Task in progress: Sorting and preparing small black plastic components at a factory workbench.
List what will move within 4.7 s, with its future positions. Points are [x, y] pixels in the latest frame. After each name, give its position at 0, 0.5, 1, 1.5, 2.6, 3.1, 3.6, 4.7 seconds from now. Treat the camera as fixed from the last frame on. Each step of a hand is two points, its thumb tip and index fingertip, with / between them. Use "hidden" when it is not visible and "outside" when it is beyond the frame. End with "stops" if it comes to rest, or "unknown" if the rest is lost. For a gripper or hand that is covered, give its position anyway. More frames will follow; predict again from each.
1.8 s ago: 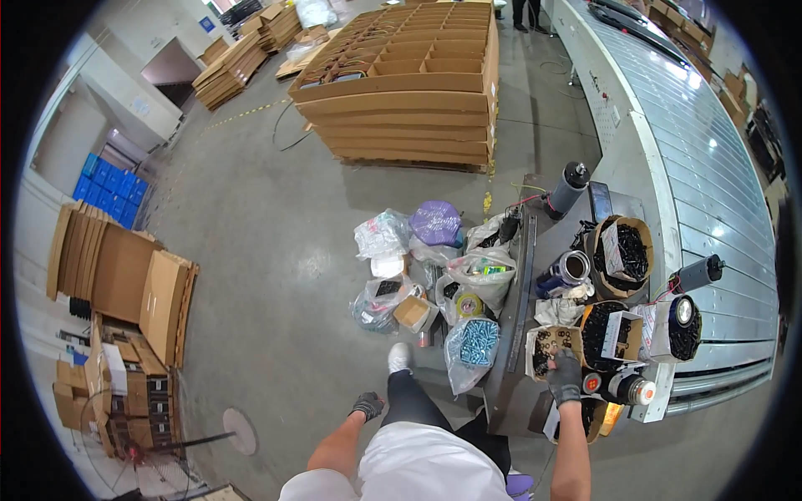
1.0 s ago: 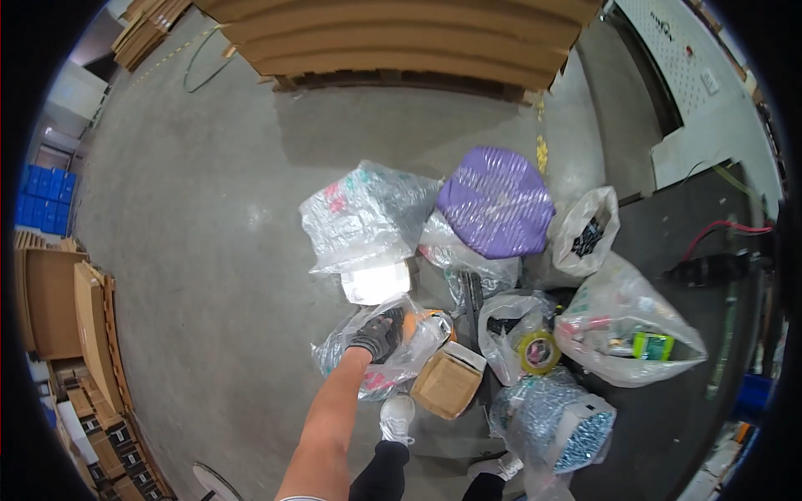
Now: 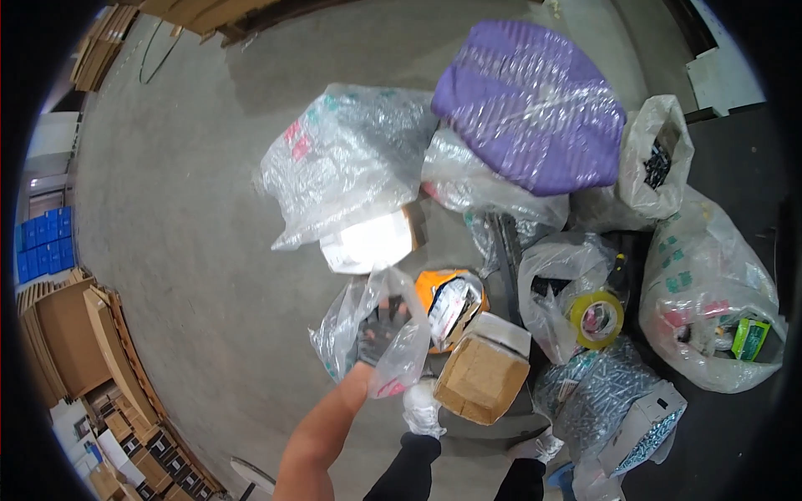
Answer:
clear plastic bag of black bolts: [372, 336] [392, 325] [394, 321] [382, 328] outside stops
handful of small black bolts: hidden [411, 289] [413, 299] [388, 318] hidden hidden hidden hidden
left hand: [411, 334]/[403, 302] [426, 328]/[415, 297] [412, 318]/[409, 306] [378, 319]/[387, 319] unknown

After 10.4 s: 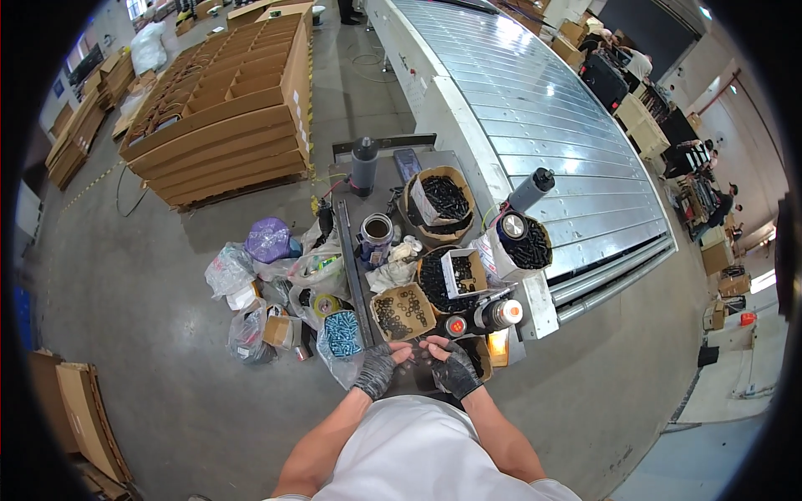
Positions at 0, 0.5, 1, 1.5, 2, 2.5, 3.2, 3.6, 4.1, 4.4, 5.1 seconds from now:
handful of small black bolts: [406, 361] [406, 352] [406, 345] [406, 344] [407, 343] [410, 344] [412, 344] [415, 347] [416, 347] [405, 349] [408, 347]
left hand: [407, 350]/[410, 347] [404, 336]/[413, 335] [402, 331]/[407, 327] [402, 330]/[407, 324] [401, 329]/[406, 324] [406, 330]/[410, 326] [406, 328]/[411, 323] [411, 334]/[417, 332] [411, 333]/[417, 333] [398, 331]/[406, 331] [403, 331]/[409, 328]
right hand: [432, 347]/[427, 340] [426, 335]/[421, 331] [451, 341]/[439, 328] [444, 342]/[434, 333] [442, 330]/[432, 337] [433, 336]/[426, 337] [431, 336]/[425, 332] [434, 332]/[431, 329] [435, 333]/[428, 330] [448, 334]/[431, 330] [444, 343]/[432, 337]

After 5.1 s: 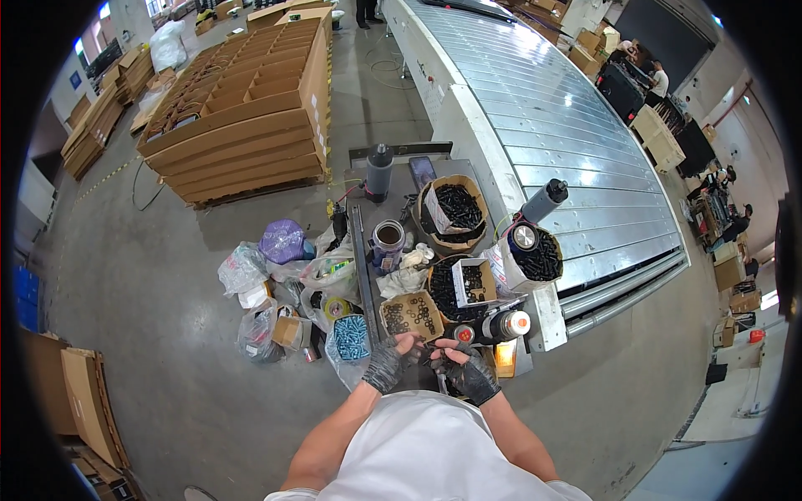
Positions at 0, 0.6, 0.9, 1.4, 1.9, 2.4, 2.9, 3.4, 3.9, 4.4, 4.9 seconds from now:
right hand: [449, 351]/[438, 344] [443, 349]/[436, 344] [438, 348]/[437, 341] [446, 349]/[437, 342] [454, 367]/[440, 346] [450, 360]/[438, 351] [457, 346]/[444, 346] [451, 345]/[436, 346] [445, 354]/[434, 349] [455, 351]/[445, 351] [445, 353]/[435, 351]

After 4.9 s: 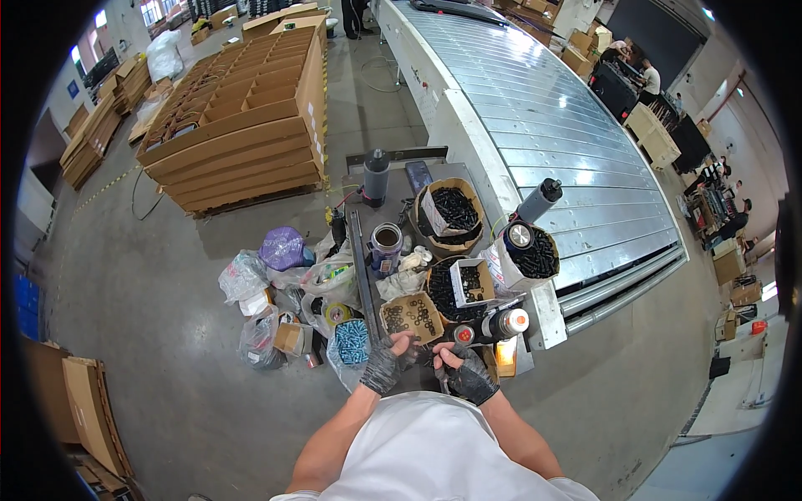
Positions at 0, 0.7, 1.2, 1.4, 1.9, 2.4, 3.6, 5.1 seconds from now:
left hand: [405, 338]/[413, 333] [416, 339]/[422, 335] [413, 344]/[420, 343] [399, 350]/[408, 348] [375, 371]/[384, 367] [396, 370]/[404, 367] [419, 411]/[419, 408] [403, 371]/[402, 362]
right hand: [445, 352]/[435, 350] [434, 348]/[433, 346] [424, 357]/[427, 350] [431, 362]/[429, 361] [429, 331]/[421, 327] [413, 372]/[416, 361] [482, 390]/[484, 387] [461, 389]/[464, 386]

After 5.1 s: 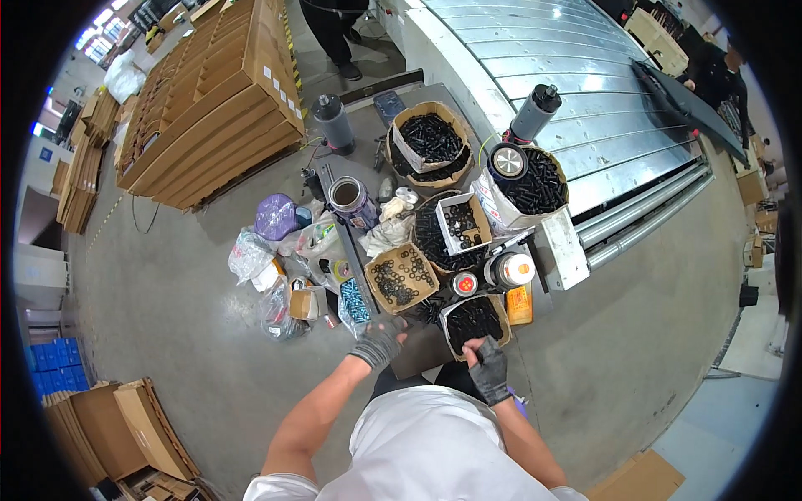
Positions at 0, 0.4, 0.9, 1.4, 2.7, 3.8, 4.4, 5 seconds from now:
left hand: [403, 333]/[402, 323] [407, 332]/[402, 315] [408, 338]/[409, 323] [409, 332]/[417, 321] [418, 351]/[418, 341] [378, 352]/[381, 344] [371, 330]/[374, 321] [382, 324]/[388, 317]
right hand: [468, 349]/[470, 345] [463, 366]/[463, 362] [445, 361]/[446, 357] [444, 367]/[445, 364] [421, 347]/[425, 343] [407, 285]/[407, 278] [409, 278]/[394, 280] [410, 320]/[404, 312]

